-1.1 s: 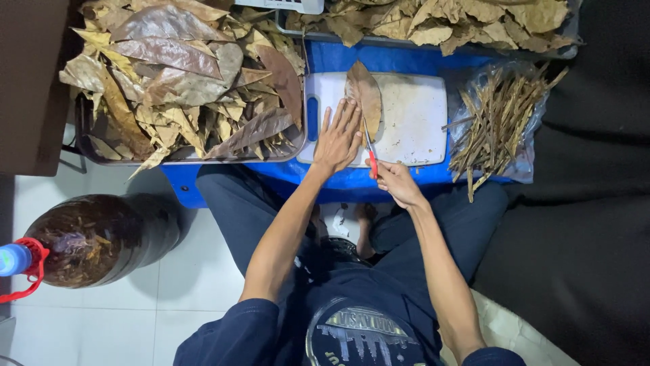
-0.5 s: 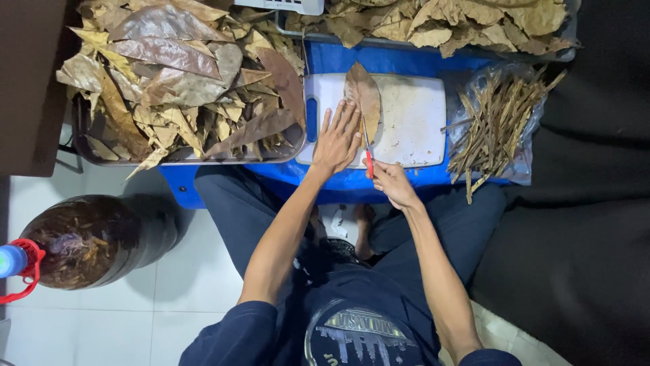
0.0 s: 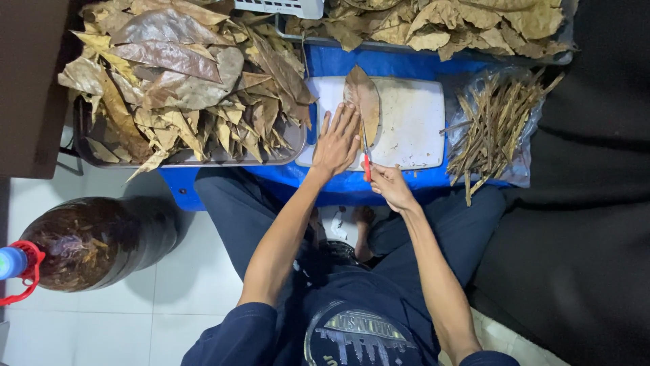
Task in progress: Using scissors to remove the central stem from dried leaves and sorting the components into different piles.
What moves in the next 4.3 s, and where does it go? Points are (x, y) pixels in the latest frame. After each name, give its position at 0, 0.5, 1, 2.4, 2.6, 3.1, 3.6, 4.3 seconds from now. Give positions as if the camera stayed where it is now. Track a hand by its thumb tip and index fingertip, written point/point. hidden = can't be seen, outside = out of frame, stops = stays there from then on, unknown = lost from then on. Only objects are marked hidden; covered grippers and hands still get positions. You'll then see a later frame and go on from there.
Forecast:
red-handled scissors: (367, 156) (366, 151) (367, 148) (367, 143) stops
left hand: (358, 137)/(358, 111) (359, 138)/(360, 112) (358, 137)/(360, 112) (358, 138)/(361, 113) (359, 138)/(361, 113) (357, 135)/(361, 111) (356, 138)/(360, 117) (354, 146)/(356, 125)
right hand: (369, 169)/(364, 159) (370, 163)/(365, 158) (371, 161)/(366, 155) (372, 155)/(378, 148) (370, 151)/(375, 150) (368, 152)/(371, 152) (368, 156)/(370, 154) (365, 155)/(366, 155)

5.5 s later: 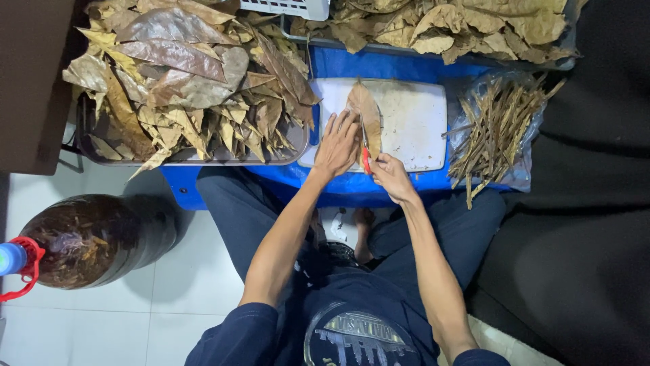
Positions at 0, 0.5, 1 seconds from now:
left hand: (355, 142)/(359, 126) (355, 145)/(358, 112) (357, 144)/(358, 112)

